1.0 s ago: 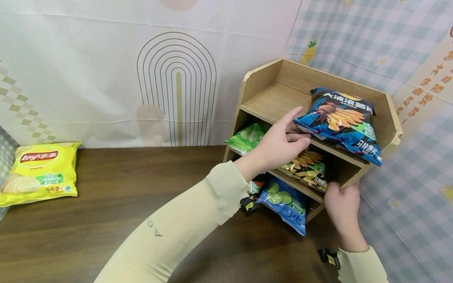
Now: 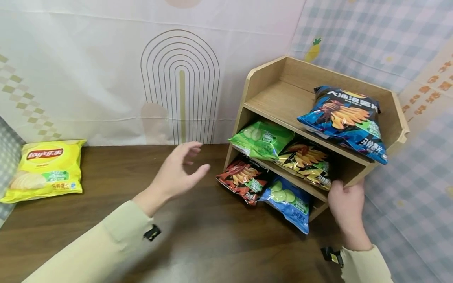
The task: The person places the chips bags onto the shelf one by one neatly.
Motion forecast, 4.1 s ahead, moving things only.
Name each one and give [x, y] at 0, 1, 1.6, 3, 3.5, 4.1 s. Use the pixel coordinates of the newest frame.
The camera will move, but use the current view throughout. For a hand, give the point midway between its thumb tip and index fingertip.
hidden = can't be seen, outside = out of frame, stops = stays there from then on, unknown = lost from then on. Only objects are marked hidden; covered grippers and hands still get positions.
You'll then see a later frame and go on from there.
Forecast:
yellow Lay's chips bag: [47, 168] [47, 168] [47, 168] [56, 164] [67, 171] [82, 178]
left hand: [207, 155] [85, 164] [52, 168] [55, 173] [68, 178] [85, 184]

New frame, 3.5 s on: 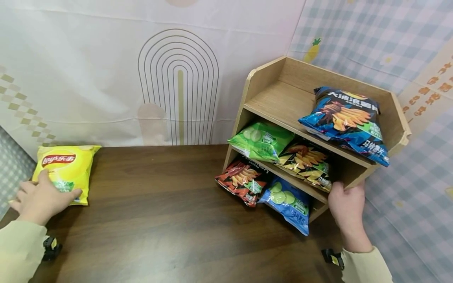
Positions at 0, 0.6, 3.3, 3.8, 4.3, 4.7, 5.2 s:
yellow Lay's chips bag: [62, 175] [78, 183] hidden [96, 193] [101, 193] [115, 190] [137, 177]
left hand: [63, 180] [81, 187] unknown

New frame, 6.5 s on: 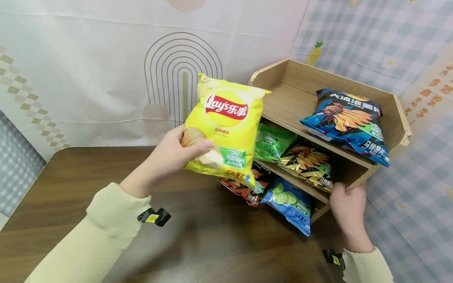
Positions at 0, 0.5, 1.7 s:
yellow Lay's chips bag: [223, 130] [272, 103] [279, 104]
left hand: [211, 139] [256, 110] [265, 116]

